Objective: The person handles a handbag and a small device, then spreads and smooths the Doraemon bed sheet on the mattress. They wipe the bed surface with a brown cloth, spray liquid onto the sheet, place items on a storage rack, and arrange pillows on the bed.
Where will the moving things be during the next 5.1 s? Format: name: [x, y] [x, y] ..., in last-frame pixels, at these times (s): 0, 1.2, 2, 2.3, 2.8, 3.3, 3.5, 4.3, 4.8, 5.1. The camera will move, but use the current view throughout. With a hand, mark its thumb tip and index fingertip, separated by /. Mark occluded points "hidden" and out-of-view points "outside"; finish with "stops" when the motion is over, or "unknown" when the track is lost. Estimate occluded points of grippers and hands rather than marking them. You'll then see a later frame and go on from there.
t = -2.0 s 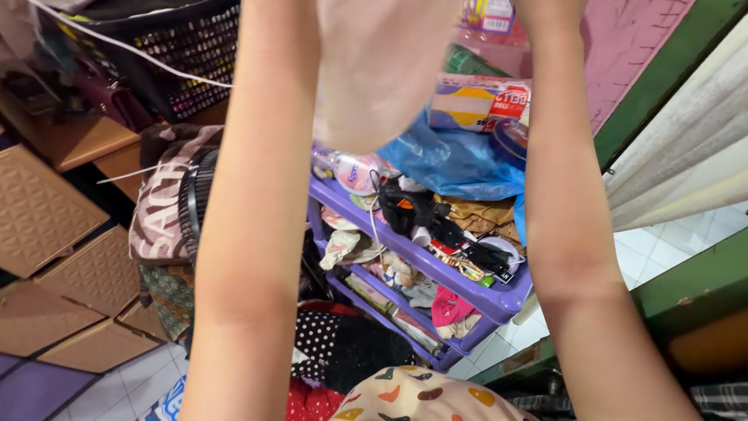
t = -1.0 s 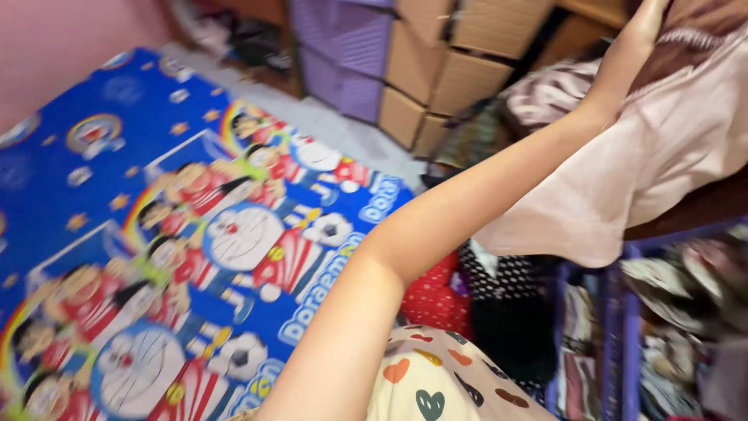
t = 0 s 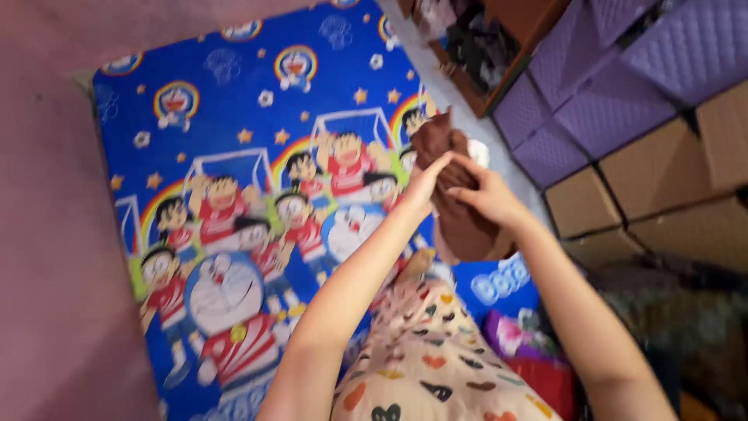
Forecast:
brown and white cloth: [462, 193] outside outside outside outside outside outside [334, 57] [272, 62] [279, 134]
left hand: [449, 153]/[446, 140] outside outside outside outside outside outside [349, 65]/[339, 68] [282, 91]/[275, 104] [310, 149]/[308, 160]
right hand: [450, 192]/[448, 157] outside outside outside outside outside outside [342, 44]/[322, 40] [292, 77]/[270, 78] [309, 138]/[293, 145]

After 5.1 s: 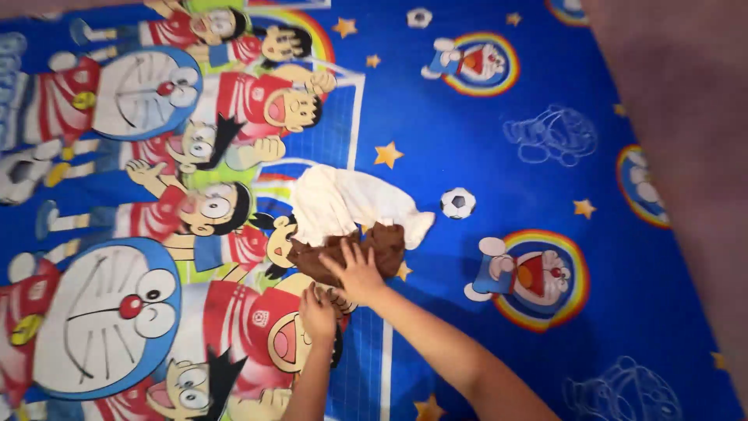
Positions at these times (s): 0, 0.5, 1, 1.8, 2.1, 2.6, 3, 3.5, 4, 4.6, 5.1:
brown and white cloth: [351, 228] [654, 189] [185, 280] [417, 83] [263, 148] outside [653, 375] outside outside outside outside
left hand: [324, 280]/[310, 270] [382, 207]/[365, 187] [376, 211]/[366, 190] [385, 220]/[379, 197] [385, 216]/[373, 194] [342, 270]/[325, 244] [240, 368]/[212, 348] outside outside outside outside
right hand: [332, 284]/[312, 248] [665, 206]/[699, 221] [245, 285]/[246, 285] [379, 103]/[368, 96] [318, 170]/[316, 157] outside [604, 317]/[624, 304] outside outside/[149, 415] outside outside

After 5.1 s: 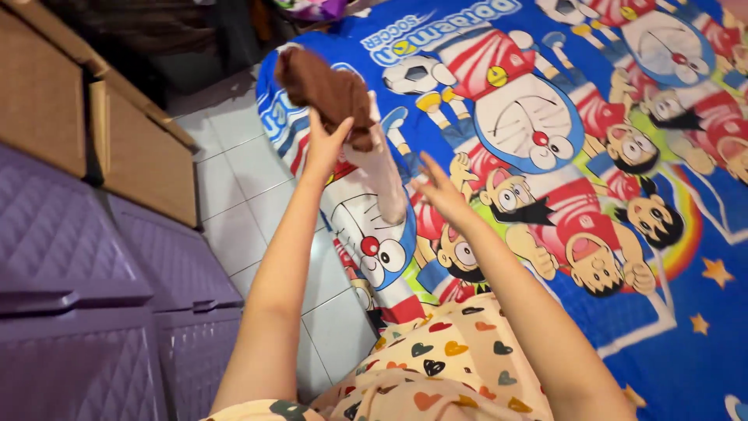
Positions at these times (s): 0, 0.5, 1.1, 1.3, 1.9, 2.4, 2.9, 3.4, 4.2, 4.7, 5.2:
brown and white cloth: [341, 117] [386, 136] [384, 128] stops
left hand: [354, 117]/[324, 86] [399, 186]/[390, 150] [549, 197]/[554, 170] [541, 196]/[547, 172] [520, 216]/[527, 198] [519, 207]/[525, 191] [527, 195]/[536, 176] [539, 174]/[548, 153] [376, 328]/[396, 325] [445, 267]/[450, 270] [400, 98]/[411, 95]
right hand: [410, 181]/[421, 150] [498, 210]/[511, 184] [613, 206]/[645, 199] [600, 214]/[623, 208] [586, 236]/[603, 233] [588, 229]/[608, 224] [581, 289]/[610, 300] [542, 336]/[571, 350] [422, 391]/outside [467, 334]/[493, 344] [464, 139]/[474, 133]

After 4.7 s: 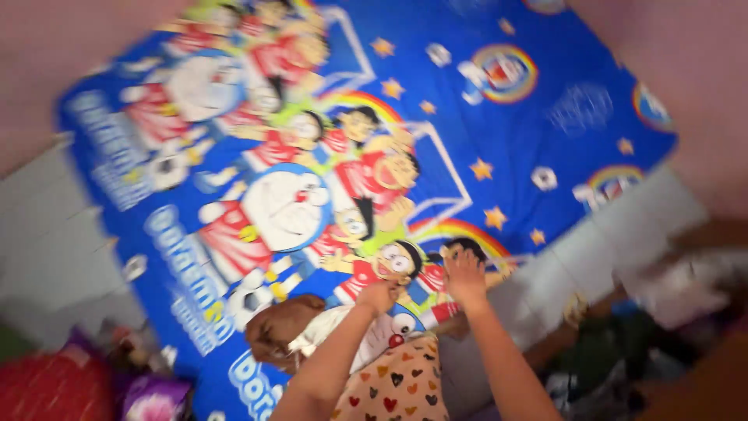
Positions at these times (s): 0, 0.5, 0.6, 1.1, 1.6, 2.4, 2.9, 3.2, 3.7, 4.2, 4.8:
brown and white cloth: [294, 333] [294, 333] [294, 333] [294, 333] [301, 311] [284, 320] outside outside outside outside outside
left hand: [401, 290]/[401, 280] [279, 343]/[271, 328] [272, 360]/[267, 350] [255, 364]/[253, 345] [248, 390]/[244, 373] [204, 369]/[199, 355] outside outside outside outside outside
right hand: [443, 272]/[447, 253] [319, 300]/[310, 286] [311, 297]/[302, 284] [267, 329]/[262, 316] [295, 326]/[296, 311] [269, 309]/[274, 305] outside outside outside outside outside

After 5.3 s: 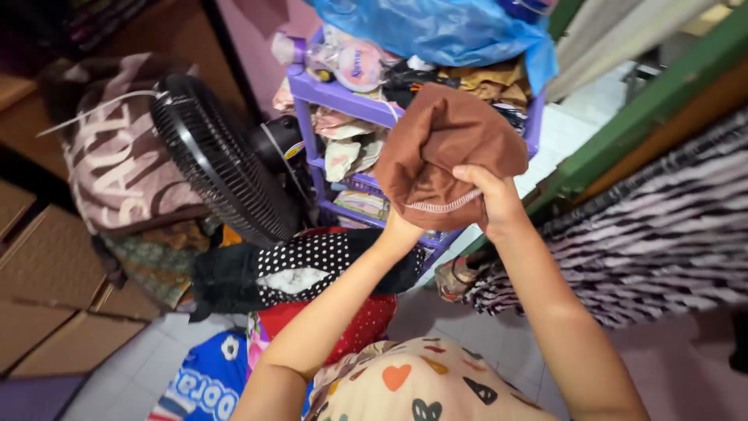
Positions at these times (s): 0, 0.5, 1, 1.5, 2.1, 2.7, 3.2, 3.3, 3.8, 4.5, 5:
brown and white cloth: [448, 158] [336, 172] [339, 44] [328, 24] [313, 14] outside outside outside [311, 47] hidden hidden
clear spray bottle with pink label: [339, 61] [339, 61] hidden hidden hidden [336, 53] [314, 38] [285, 22] [224, 138] [226, 408] outside
left hand: [443, 208]/[424, 171] [327, 205]/[308, 193] [337, 211]/[315, 190] [281, 220]/[273, 203] [259, 213]/[257, 198] [294, 60]/[259, 51] outside/[237, 4] outside [185, 87]/[165, 91] [237, 374]/[206, 400] outside
right hand: [462, 170]/[461, 139] [369, 193]/[356, 173] [378, 48]/outside [331, 32]/[312, 7] [310, 19]/outside outside outside outside [328, 73]/[309, 50] [237, 361]/[211, 335] outside

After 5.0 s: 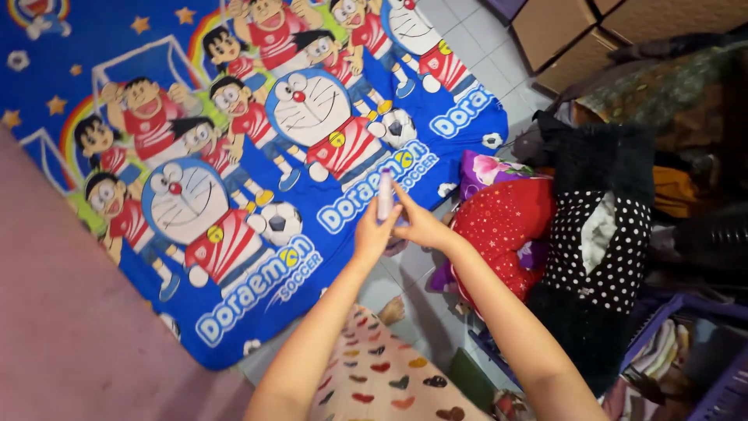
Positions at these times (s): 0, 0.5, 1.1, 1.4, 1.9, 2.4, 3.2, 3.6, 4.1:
clear spray bottle with pink label: [387, 205] [385, 204] [447, 151] [456, 159] [472, 167] [476, 166] [441, 170] [377, 182] [361, 229]
blue Doraemon bed sheet: [234, 152] [234, 152] [332, 127] [336, 138] [339, 146] [332, 151] [321, 167] stops
left hand: [400, 211]/[389, 201] [398, 192]/[389, 186] [463, 145]/[453, 144] [473, 146]/[471, 145] [485, 164]/[481, 153] [485, 165]/[483, 158] [451, 161]/[451, 148] [381, 165]/[375, 157] [358, 211]/[352, 201]
right hand: [389, 229]/[395, 180] [443, 166]/[443, 161] [498, 125]/[502, 123] [495, 129]/[501, 127] [508, 149]/[504, 153] [493, 170]/[498, 173] [497, 137]/[512, 126] [391, 146]/[387, 130] [377, 161]/[381, 147]

